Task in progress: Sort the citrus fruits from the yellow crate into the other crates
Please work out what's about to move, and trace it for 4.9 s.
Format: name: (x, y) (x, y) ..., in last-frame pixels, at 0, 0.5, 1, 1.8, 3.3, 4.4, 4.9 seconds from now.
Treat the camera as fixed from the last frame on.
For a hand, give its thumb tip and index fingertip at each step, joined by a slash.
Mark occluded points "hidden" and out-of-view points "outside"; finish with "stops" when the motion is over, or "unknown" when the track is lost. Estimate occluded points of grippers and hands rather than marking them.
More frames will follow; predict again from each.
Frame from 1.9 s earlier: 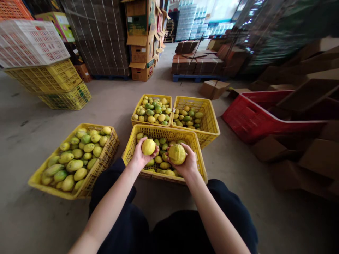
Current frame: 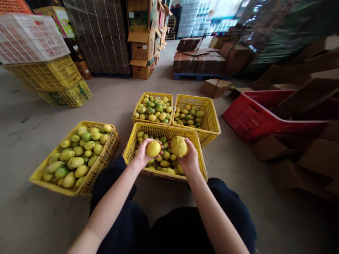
small smooth yellow lemon: (153, 149) (167, 170) (162, 161) (150, 147) (153, 149) hidden hidden
large bumpy yellow-green citron: (179, 146) (184, 146) (185, 145) (178, 148) (177, 149) hidden (203, 151)
left hand: (153, 139)/(161, 143) (173, 174)/(180, 164) (167, 158)/(171, 157) (149, 138)/(154, 139) (153, 139)/(155, 141) (173, 112)/(171, 107) (160, 141)/(157, 145)
right hand: (185, 139)/(182, 138) (190, 139)/(182, 137) (193, 137)/(189, 136) (183, 139)/(178, 137) (181, 140)/(176, 137) unknown

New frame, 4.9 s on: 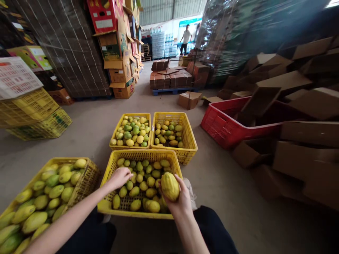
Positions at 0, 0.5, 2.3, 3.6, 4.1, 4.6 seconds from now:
large bumpy yellow-green citron: (169, 186) hidden (141, 159) (181, 178) (172, 179) (180, 175)
left hand: (132, 173)/(130, 179) (119, 185)/(121, 184) (120, 193)/(119, 189) unknown

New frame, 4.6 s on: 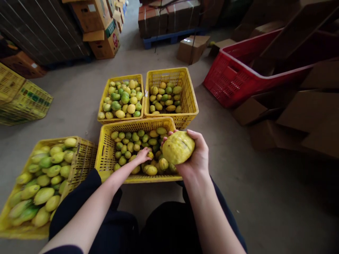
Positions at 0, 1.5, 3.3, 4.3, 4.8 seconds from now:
large bumpy yellow-green citron: (178, 147) (135, 163) hidden (136, 154) (143, 152)
medium oval yellow lemon: (150, 155) (102, 173) (109, 162) stops
left hand: (153, 159)/(153, 152) (87, 160)/(108, 159) (101, 154)/(106, 149) (100, 150)/(105, 147) (102, 155)/(111, 145)
right hand: (186, 130)/(179, 130) (138, 149)/(135, 150) unknown

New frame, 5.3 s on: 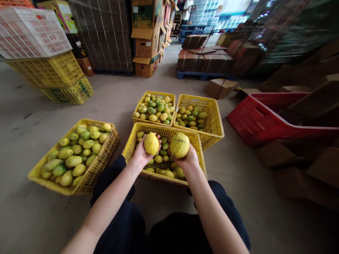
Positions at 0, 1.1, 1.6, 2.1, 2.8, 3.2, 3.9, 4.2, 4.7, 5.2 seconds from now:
large bumpy yellow-green citron: (180, 145) (174, 152) (167, 140) (161, 142) (153, 145) (154, 146) (153, 145) (153, 145) (152, 144) (150, 143)
medium oval yellow lemon: (151, 144) (150, 147) (156, 149) (153, 157) (173, 148) stops
right hand: (184, 141)/(178, 137) (177, 138)/(171, 140) (169, 139)/(170, 134) (147, 159)/(150, 147) (179, 136)/(173, 140) (180, 136)/(174, 140) (180, 137)/(173, 139) (180, 137)/(173, 139) (179, 138)/(173, 139) (177, 139)/(172, 139)

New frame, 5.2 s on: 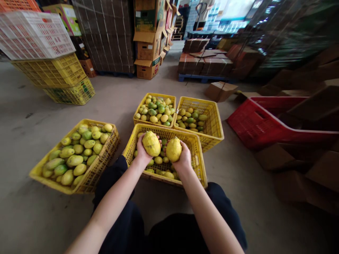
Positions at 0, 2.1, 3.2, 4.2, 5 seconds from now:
large bumpy yellow-green citron: (151, 144) (156, 147) (171, 142) hidden hidden
medium oval yellow lemon: (174, 149) hidden (152, 157) (157, 107) (156, 106)
right hand: (178, 140)/(172, 140) (151, 159)/(158, 139) (170, 137)/(172, 137) unknown

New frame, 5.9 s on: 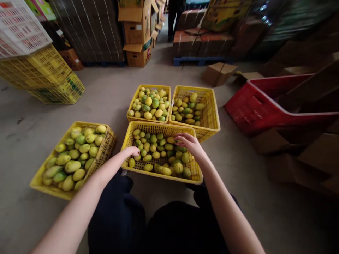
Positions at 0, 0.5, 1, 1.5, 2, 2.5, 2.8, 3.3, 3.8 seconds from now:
elongated green citron: hidden hidden (172, 143) (187, 143) (193, 143) (179, 147) (169, 152) (180, 143) (173, 147)
ridged yellow citron: hidden hidden hidden hidden (150, 151) (140, 134) (145, 144) (164, 144) (157, 147)
left hand: (139, 158)/(140, 157) (152, 153)/(149, 151) (158, 128)/(157, 138) (152, 149)/(154, 146) (154, 152)/(151, 150) (139, 122)/(151, 131) (142, 133)/(148, 132) (156, 142)/(159, 140) (155, 140)/(157, 141)
right hand: (176, 137)/(174, 137) (179, 152)/(180, 152) (164, 145)/(169, 140) (179, 141)/(184, 141) (186, 141)/(188, 140) (181, 138)/(174, 141) (170, 143)/(166, 146) (170, 142)/(175, 140) (162, 149)/(169, 143)

